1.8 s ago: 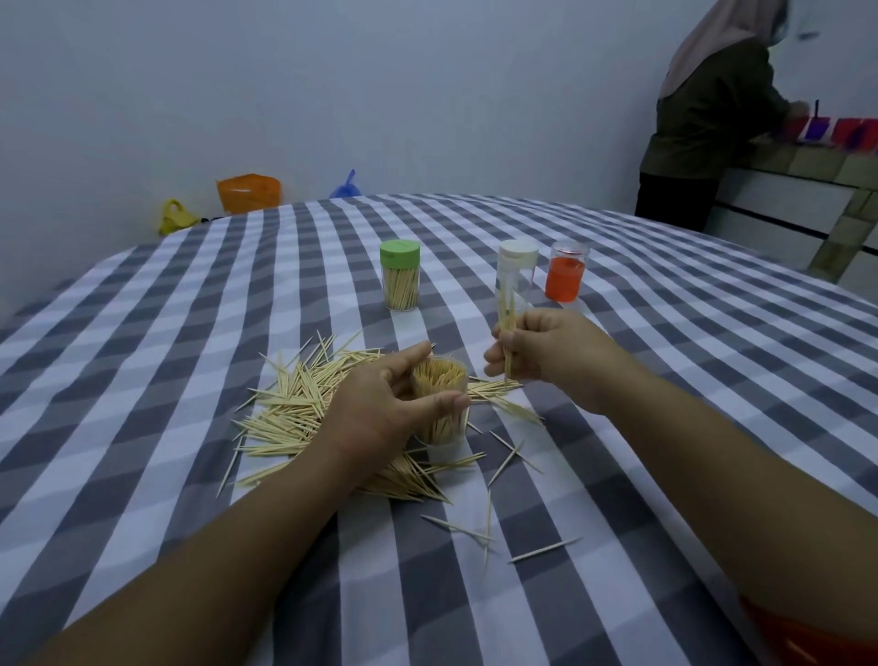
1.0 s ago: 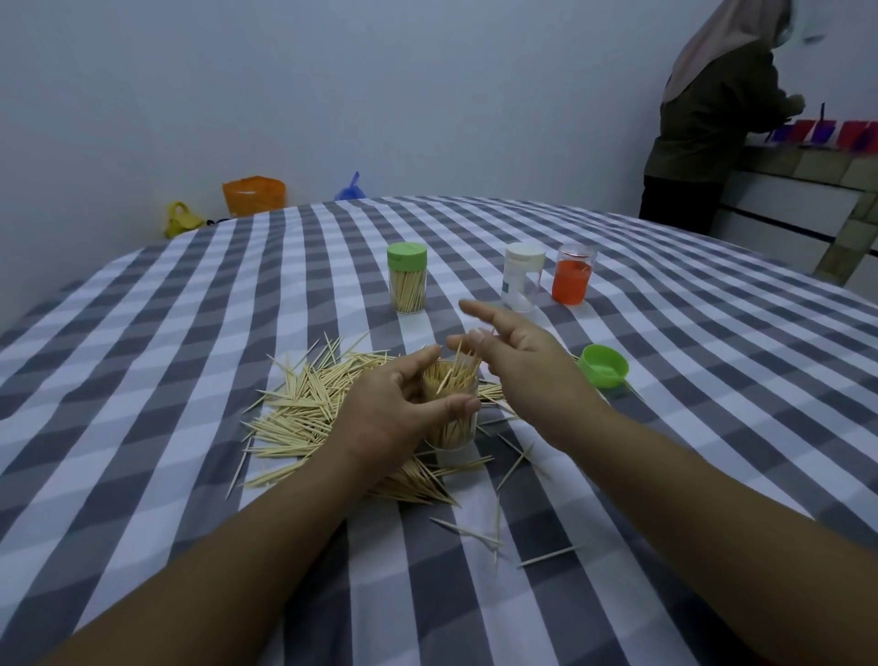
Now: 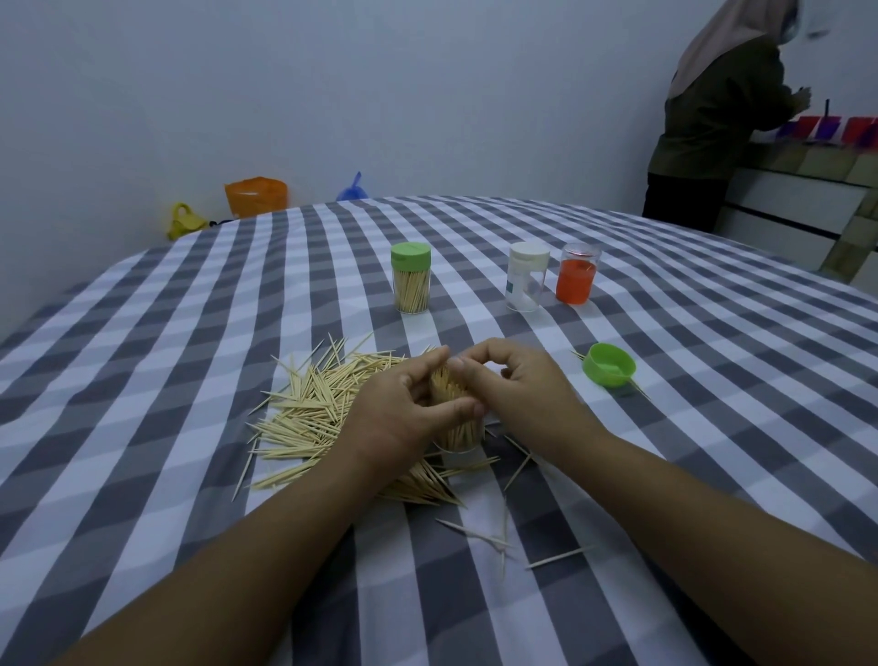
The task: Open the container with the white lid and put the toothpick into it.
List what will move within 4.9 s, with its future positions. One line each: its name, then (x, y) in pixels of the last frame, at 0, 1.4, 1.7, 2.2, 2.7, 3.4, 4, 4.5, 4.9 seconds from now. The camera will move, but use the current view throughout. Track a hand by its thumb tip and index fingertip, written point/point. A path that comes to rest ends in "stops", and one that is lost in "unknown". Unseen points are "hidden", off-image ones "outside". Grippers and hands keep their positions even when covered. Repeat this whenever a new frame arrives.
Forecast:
clear container full of toothpicks: (457, 409) (462, 411) (464, 412) (465, 415) (469, 418) (472, 413) (473, 412) (476, 412) (467, 349)
green lid: (609, 365) (589, 357) (536, 330) (471, 368) (475, 372) (478, 370) (479, 366) (479, 368) (467, 310)
left hand: (488, 410)/(450, 339) (489, 415)/(455, 343) (480, 418)/(455, 346) (490, 416)/(450, 335) (477, 421)/(454, 338) (478, 418)/(461, 338) (480, 419)/(466, 333) (478, 413)/(478, 342) (489, 346)/(472, 290)
right hand: (453, 357)/(451, 374) (565, 362)/(578, 323) (519, 333)/(532, 295) (462, 400)/(473, 359) (458, 391)/(466, 335) (461, 388)/(477, 345) (453, 388)/(478, 333) (463, 391)/(476, 343) (505, 315)/(518, 298)

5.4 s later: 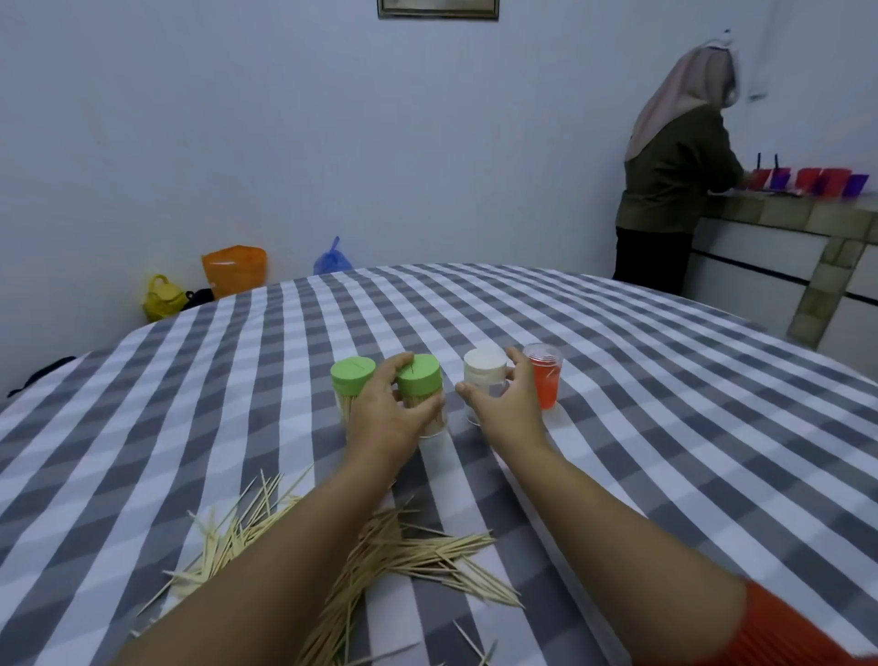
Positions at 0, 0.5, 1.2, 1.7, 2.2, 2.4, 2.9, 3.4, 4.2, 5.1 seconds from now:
clear container with white label: (483, 395) (481, 450) (416, 610) (423, 607) (420, 615) (417, 612) (414, 611) (419, 606) (417, 585) (420, 588)
white lid: (484, 364) (485, 415) (411, 568) (419, 571) (415, 570) (409, 573) (407, 573) (411, 575) (516, 594) (664, 547)
left hand: (443, 394)/(414, 349) (445, 468)/(402, 392) (433, 616)/(414, 532) (443, 636)/(429, 525) (436, 640)/(422, 525) (431, 638)/(422, 523) (431, 635)/(414, 524) (433, 638)/(414, 517) (438, 640)/(419, 521) (441, 647)/(422, 522)
right hand: (456, 383)/(504, 342) (455, 441)/(493, 383) (369, 598)/(410, 520) (396, 599)/(398, 511) (386, 593)/(423, 490) (397, 580)/(410, 507) (378, 582)/(419, 494) (389, 578)/(416, 486) (509, 584)/(507, 532) (634, 514)/(655, 498)

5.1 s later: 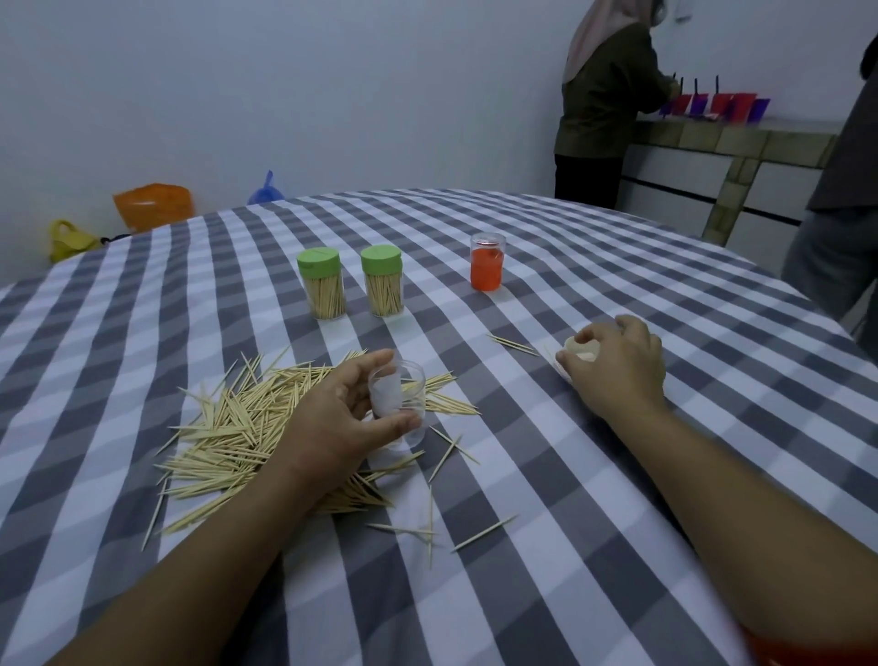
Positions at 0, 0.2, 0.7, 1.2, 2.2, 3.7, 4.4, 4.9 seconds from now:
clear container with white label: (399, 402) (400, 401) (399, 402) (398, 401) (376, 410) (391, 413) (380, 409) (370, 408)
small bunch of toothpicks: (514, 345) (514, 345) (514, 345) (494, 351) (418, 399) (407, 329) (442, 404) (425, 403)
left hand: (420, 427)/(397, 352) (420, 427)/(396, 350) (417, 427)/(395, 352) (419, 428)/(395, 353) (392, 430)/(374, 355) (412, 432)/(387, 356) (398, 434)/(366, 345) (380, 433)/(362, 345)
right hand: (562, 347)/(578, 336) (549, 355)/(556, 349) (554, 360)/(552, 359) (508, 351)/(503, 374) (411, 419)/(421, 399) (390, 340)/(374, 335) (430, 367)/(412, 355) (448, 392)/(427, 392)

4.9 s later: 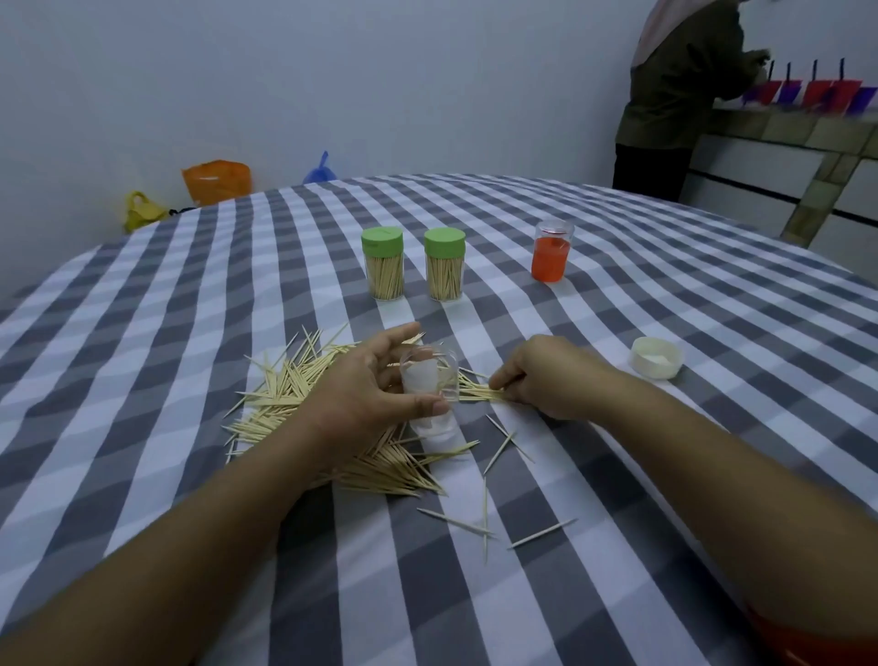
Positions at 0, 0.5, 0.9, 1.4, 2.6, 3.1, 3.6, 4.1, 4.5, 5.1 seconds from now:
clear container with white label: (431, 391) (408, 384) (407, 386) (418, 385) stops
small bunch of toothpicks: (483, 391) (457, 375) (454, 373) (475, 322) (430, 372) (425, 381) (424, 383) hidden hidden hidden
small bunch of toothpicks: hidden hidden hidden (481, 381) (481, 381) (481, 381) (494, 385) (488, 426) (485, 430) (481, 430)
left hand: (442, 418)/(424, 327) (417, 409)/(398, 325) (417, 410)/(395, 322) (428, 414)/(409, 336) (440, 409)/(419, 333) (441, 413)/(417, 336) stops
right hand: (506, 383)/(484, 381) (436, 405)/(446, 351) (475, 372)/(462, 371) (473, 324)/(463, 338) (448, 332)/(424, 320) (471, 318)/(449, 309) (516, 374)/(488, 383) (552, 536)/(523, 504) (494, 452)/(506, 455) (493, 458)/(501, 459)

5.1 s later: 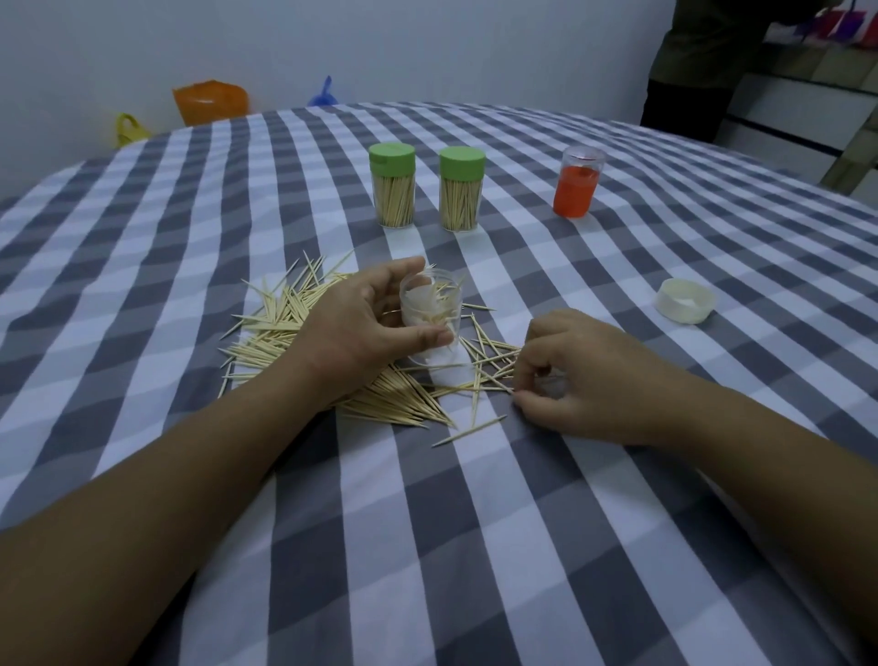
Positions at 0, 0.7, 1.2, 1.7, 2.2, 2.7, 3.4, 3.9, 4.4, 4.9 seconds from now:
small bunch of toothpicks: (495, 364) (495, 357) (491, 360) (523, 353) (508, 348) (497, 344) (482, 341) (489, 343) (488, 333) (510, 307)
right hand: (507, 393)/(515, 395) (477, 402)/(478, 396) (475, 382)/(469, 363) (542, 360)/(553, 315) (527, 345)/(513, 311) (518, 341)/(498, 333) (468, 342)/(467, 336) (468, 355)/(492, 336) (506, 318)/(495, 317) (524, 311)/(523, 329)

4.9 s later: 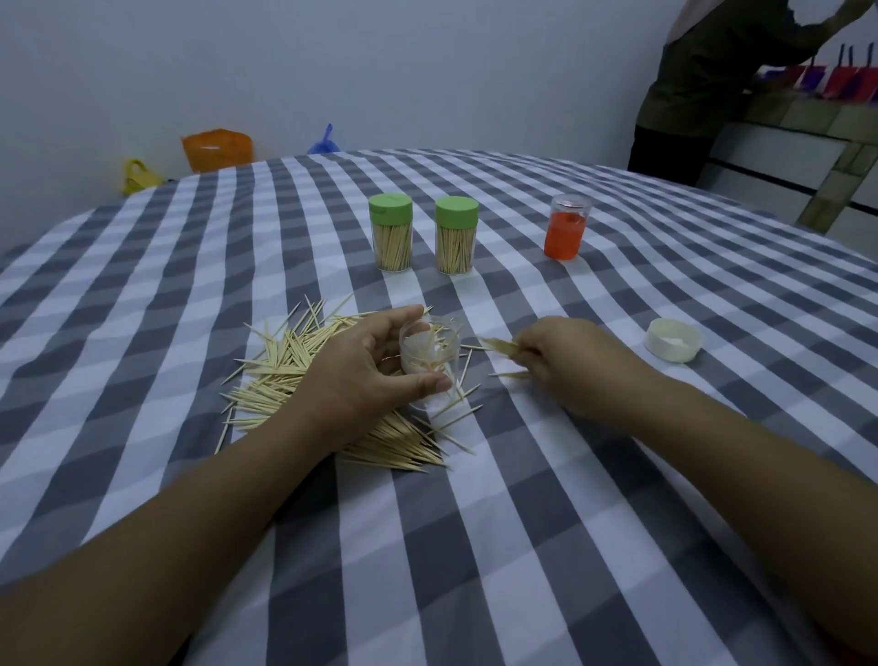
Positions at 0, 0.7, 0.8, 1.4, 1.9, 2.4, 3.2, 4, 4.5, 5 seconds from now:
clear container with white label: (431, 361) (431, 364) (432, 365) (431, 364) (431, 364) (421, 361) (387, 356) (402, 357) (412, 360) (427, 362)
small bunch of toothpicks: (505, 349) (479, 278) (481, 274) (434, 346) (439, 349) (429, 343) (398, 332) (412, 341) (424, 341) (438, 345)
small bunch of toothpicks: hidden hidden hidden hidden (521, 376) (468, 358) (425, 340) (444, 353) (472, 282) (509, 224)
left hand: (450, 390)/(424, 305) (448, 389)/(424, 309) (449, 389)/(425, 309) (448, 392)/(433, 312) (438, 391)/(424, 312) (438, 384)/(416, 306) (405, 370)/(393, 298) (414, 377)/(402, 303) (429, 381)/(411, 303) (449, 385)/(421, 306)
right hand: (518, 353)/(519, 370) (465, 280)/(451, 277) (468, 273)/(451, 274) (448, 300)/(434, 278) (556, 374)/(522, 363) (469, 349)/(450, 335) (419, 347)/(398, 307) (455, 350)/(435, 341) (467, 289)/(451, 293) (500, 225)/(485, 214)

